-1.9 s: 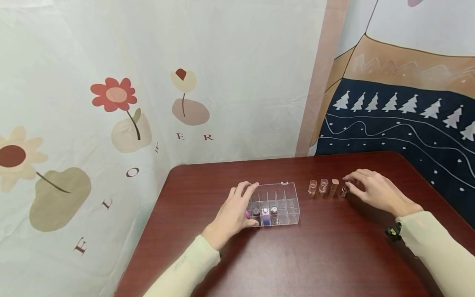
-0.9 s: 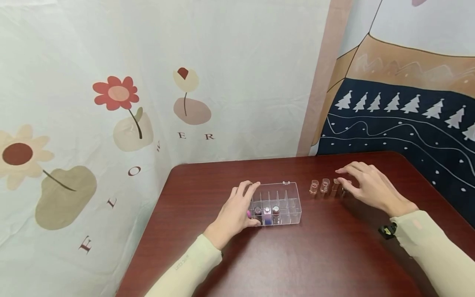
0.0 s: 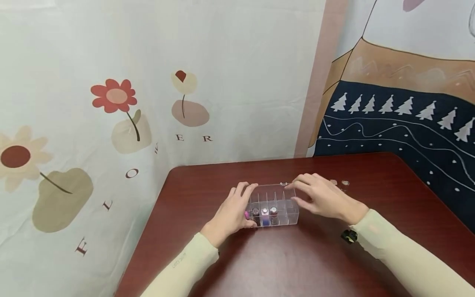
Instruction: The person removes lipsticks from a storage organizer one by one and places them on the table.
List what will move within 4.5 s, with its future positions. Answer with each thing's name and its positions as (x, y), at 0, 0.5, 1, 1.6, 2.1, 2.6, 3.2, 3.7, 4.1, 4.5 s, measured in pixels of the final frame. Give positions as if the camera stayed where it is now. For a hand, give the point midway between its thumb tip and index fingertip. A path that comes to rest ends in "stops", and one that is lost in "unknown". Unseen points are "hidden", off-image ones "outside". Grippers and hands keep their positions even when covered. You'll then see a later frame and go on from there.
clear lipstick with silver top: (274, 215) (274, 215) (274, 214) (274, 214) (274, 214) (276, 208) (285, 203) (295, 197) (308, 196) (315, 200)
right hand: (285, 195) (269, 211) (267, 212) (266, 213) (266, 212) (270, 207) (279, 201) (290, 194) (305, 190) (310, 195)

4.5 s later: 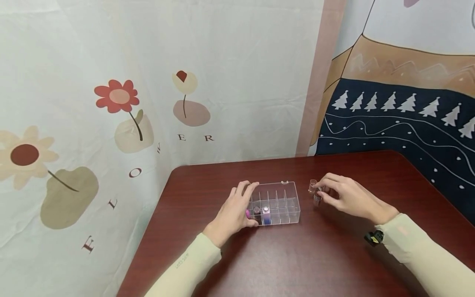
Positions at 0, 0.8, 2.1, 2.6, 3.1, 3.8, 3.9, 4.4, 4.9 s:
right hand: (311, 193) (309, 197) (296, 197) (280, 200) (266, 205) (258, 212) stops

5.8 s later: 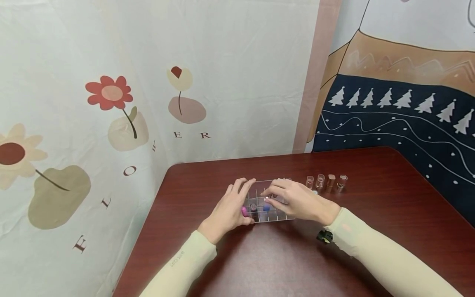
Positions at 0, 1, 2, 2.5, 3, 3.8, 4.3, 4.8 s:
pink and blue gradient lipstick: (266, 205) (285, 194) (305, 183) (318, 180) (325, 183) (326, 192) (325, 196) (325, 196)
right hand: (259, 201) (277, 191) (302, 179) (314, 176) (320, 178) (320, 187) stops

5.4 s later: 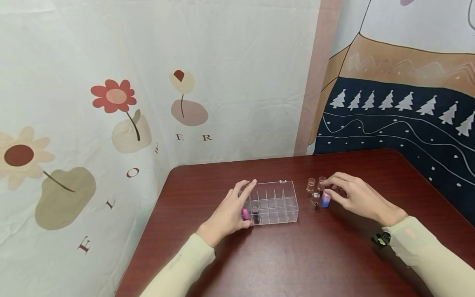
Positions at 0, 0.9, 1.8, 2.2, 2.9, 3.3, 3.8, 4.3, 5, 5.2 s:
black lipstick: (256, 215) (256, 215) (256, 215) (256, 215) (256, 215) (255, 215) (256, 213) (265, 205) (294, 194) (301, 189)
right hand: (319, 191) (288, 194) (255, 205) (249, 209) (244, 212) (244, 213) (246, 208) (255, 201) (286, 189) (295, 185)

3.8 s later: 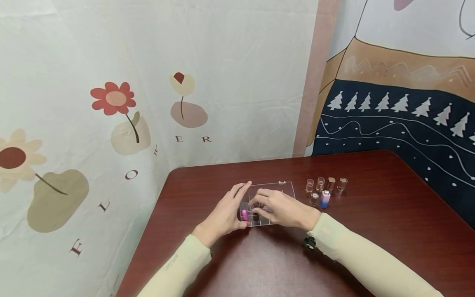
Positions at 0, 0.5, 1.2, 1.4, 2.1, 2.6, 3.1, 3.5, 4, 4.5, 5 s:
black lipstick: (256, 214) (265, 206) (293, 194) (301, 190) (329, 181) (336, 186) (335, 196) stops
right hand: (246, 210) (255, 202) (285, 190) (295, 186) (323, 175) (330, 182) (328, 191) (328, 193) (327, 189) (315, 190) (293, 194)

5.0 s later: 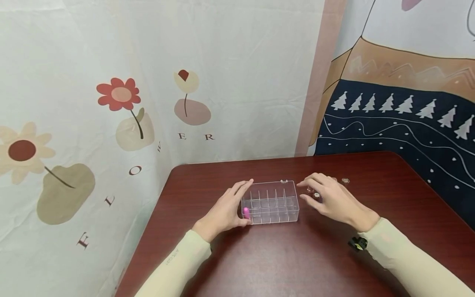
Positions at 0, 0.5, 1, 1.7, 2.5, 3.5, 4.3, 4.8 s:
hot pink lipstick: (246, 214) (246, 214) (246, 214) (246, 214) (247, 215) (247, 214) (249, 209) (256, 205)
right hand: (295, 193) (275, 199) (259, 203) (244, 209) (239, 213) (239, 210) (242, 206) (250, 202)

